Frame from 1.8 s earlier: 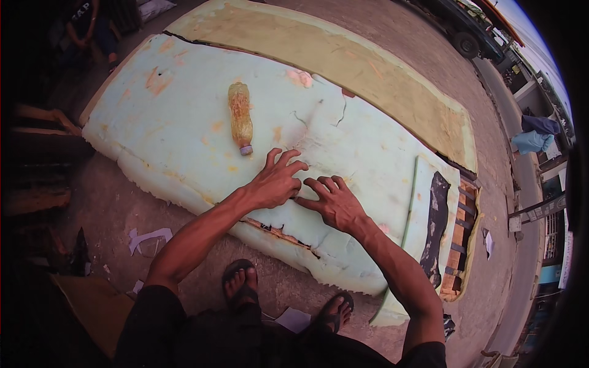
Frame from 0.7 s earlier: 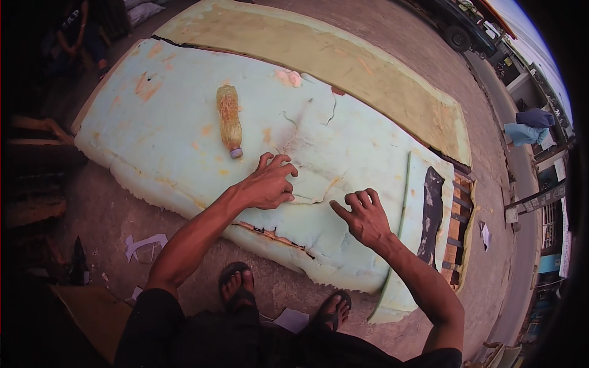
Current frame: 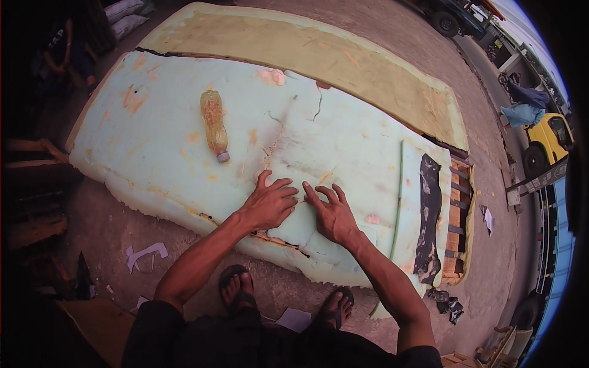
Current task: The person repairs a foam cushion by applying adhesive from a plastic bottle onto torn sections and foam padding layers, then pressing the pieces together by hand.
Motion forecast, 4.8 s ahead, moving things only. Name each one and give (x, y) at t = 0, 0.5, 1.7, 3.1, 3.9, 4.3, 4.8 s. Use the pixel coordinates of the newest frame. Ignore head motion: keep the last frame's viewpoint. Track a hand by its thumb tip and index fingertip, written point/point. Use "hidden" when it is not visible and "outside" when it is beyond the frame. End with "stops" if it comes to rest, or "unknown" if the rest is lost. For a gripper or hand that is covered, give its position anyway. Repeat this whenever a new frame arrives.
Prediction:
left hand: (291, 209)/(294, 202) (306, 200)/(309, 188) (219, 242)/(210, 233) (224, 233)/(223, 230) (223, 230)/(226, 221) (214, 221)/(216, 211) (223, 230)/(223, 212)
right hand: (327, 214)/(309, 182) (328, 190)/(323, 154) (317, 263)/(327, 231) (256, 237)/(255, 206) (245, 230)/(241, 204) (233, 227)/(227, 201) (242, 232)/(240, 196)

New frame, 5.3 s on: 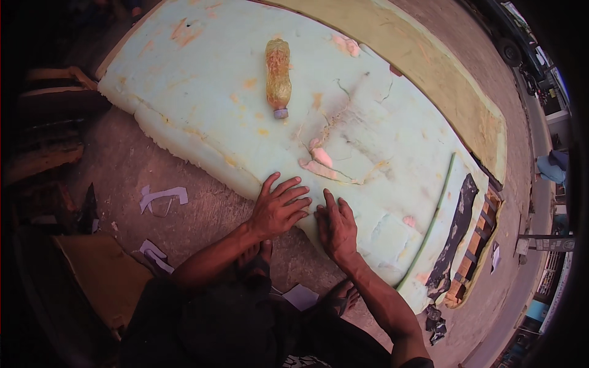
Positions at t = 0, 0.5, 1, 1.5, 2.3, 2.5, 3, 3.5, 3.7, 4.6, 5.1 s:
plastic bottle of yellow glue: (278, 77) (278, 77) (278, 77) (278, 77) (261, 59) (303, 56) (425, 157) (411, 159) stops
narrow pale green foam piece: (447, 230) (447, 230) (447, 230) (447, 230) (484, 264) (510, 298) (480, 263) (465, 258) (465, 267) (425, 282) (387, 139)
black fabric strip: (457, 235) (457, 235) (457, 235) (457, 235) (501, 271) (509, 278) (484, 274) (477, 261) (474, 270) (435, 326) outside
left hand: (304, 217)/(313, 198) (322, 230)/(335, 216) (333, 245)/(348, 232) (330, 242)/(349, 233) (273, 67)/(258, 55) (315, 72)/(306, 58) (424, 195)/(439, 172) (403, 295)/(426, 296) (406, 299)/(419, 299) (322, 259)/(346, 277) (273, 188)/(304, 194)
right hand: (320, 217)/(332, 189) (336, 234)/(348, 210) (344, 253)/(368, 230) (344, 250)/(360, 230) (466, 313)/(482, 314) (487, 335)/(500, 335) (437, 284)/(458, 270) (442, 293)/(454, 281) (441, 300)/(447, 293) (463, 340)/(461, 342) (370, 307)/(367, 312)

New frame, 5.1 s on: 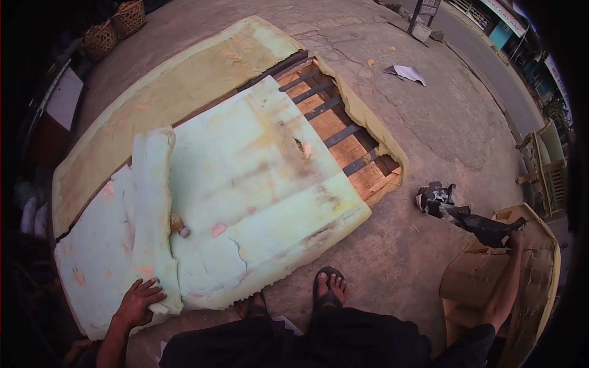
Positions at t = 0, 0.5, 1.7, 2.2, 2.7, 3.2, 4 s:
narrow pale green foam piece: (153, 216) (147, 236) (333, 128) (348, 123) (346, 128) (316, 67) (323, 110)
black fabric strip: (486, 229) (445, 232) stops
left hand: (149, 312)/(162, 297) (139, 245)/(121, 233) (292, 142)/(302, 135) (290, 112)/(297, 91) (292, 122)/(291, 100) (282, 39)/(280, 13) (267, 143)/(267, 140)
right hand: (349, 269)/(362, 268) (463, 217)/(471, 198) (425, 162)/(414, 169) (392, 212)/(388, 203) (396, 198)/(394, 195) (410, 177)/(418, 163) (390, 161)/(385, 161)

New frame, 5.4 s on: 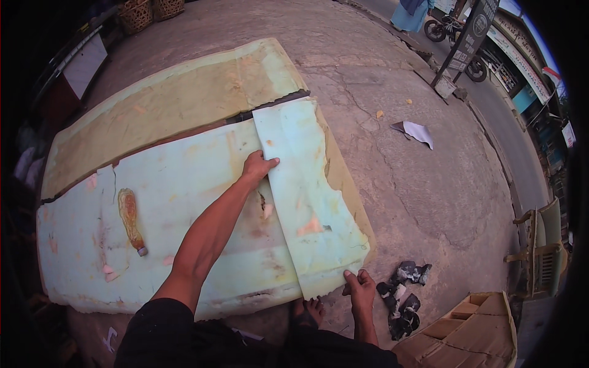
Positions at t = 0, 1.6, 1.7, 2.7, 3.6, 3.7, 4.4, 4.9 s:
plastic bottle of yellow glue: (131, 221) (146, 188) (147, 187) (185, 231) (187, 229) (186, 228) (179, 181) (177, 212)
left hand: (279, 158)/(271, 156) (123, 145)/(149, 153) (121, 146)/(146, 155) (173, 203)/(182, 211) (173, 201)/(181, 207) (172, 199)/(180, 205) (148, 150)/(170, 161) (151, 178)/(171, 193)
right hand: (346, 272)/(347, 274) (203, 260)/(207, 231) (201, 262)/(204, 231) (331, 112)/(318, 102) (343, 155)/(330, 150) (344, 166)/(329, 161) (228, 250)/(222, 221) (339, 154)/(328, 147)

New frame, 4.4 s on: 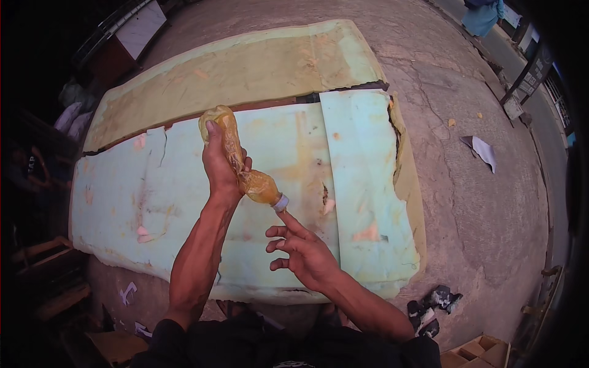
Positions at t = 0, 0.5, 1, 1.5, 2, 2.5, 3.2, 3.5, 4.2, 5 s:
plastic bottle of yellow glue: (239, 161) (231, 191) (242, 200) (247, 182) (192, 172) (206, 176) (263, 217) (276, 222) (267, 229) (246, 204)
narrow pale green foam piece: (365, 191) (365, 191) (365, 191) (343, 197) (279, 203) (278, 221) stops
left hand: (207, 121)/(231, 136) (207, 151)/(227, 169) (226, 158)/(244, 179) (219, 136)/(245, 157) (146, 130)/(186, 127) (161, 140)/(196, 146) (246, 175)/(268, 195) (260, 177)/(279, 197) (254, 185)/(272, 204) (215, 160)/(244, 179)
right hand: (280, 244)/(279, 209) (411, 160)/(401, 150) (409, 208)/(401, 202) (349, 243)/(348, 214) (265, 264)/(282, 207) (269, 270)/(266, 221) (408, 198)/(401, 202) (413, 202)/(404, 204) (411, 205)/(405, 208) (325, 281)/(312, 251)

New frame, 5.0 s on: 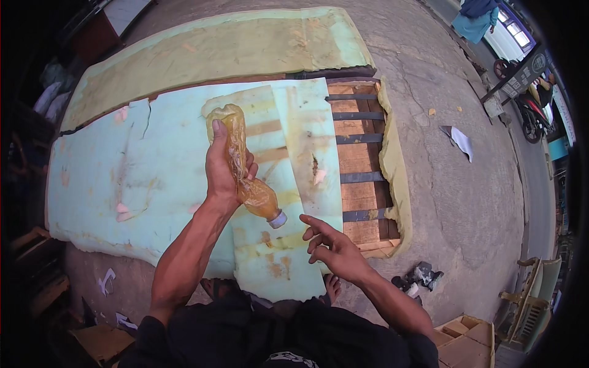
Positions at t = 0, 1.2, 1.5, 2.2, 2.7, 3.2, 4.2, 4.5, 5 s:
plastic bottle of yellow glue: (242, 167) (252, 178) (245, 177) (241, 168) (247, 174) (245, 170) (255, 171) (253, 167) (251, 168)
left hand: (213, 121)/(240, 143) (236, 123)/(259, 148) (225, 121)/(250, 144) (214, 124)/(241, 140) (226, 128)/(250, 146) (216, 120)/(243, 145) (232, 119)/(255, 142) (226, 120)/(249, 142) (221, 122)/(245, 143)
right hand: (319, 250)/(305, 220) (409, 236)/(401, 233) (403, 258)/(394, 250) (335, 257)/(326, 227) (395, 271)/(385, 256) (302, 271)/(296, 233) (338, 266)/(341, 234) (293, 272)/(284, 225) (368, 236)/(375, 215)

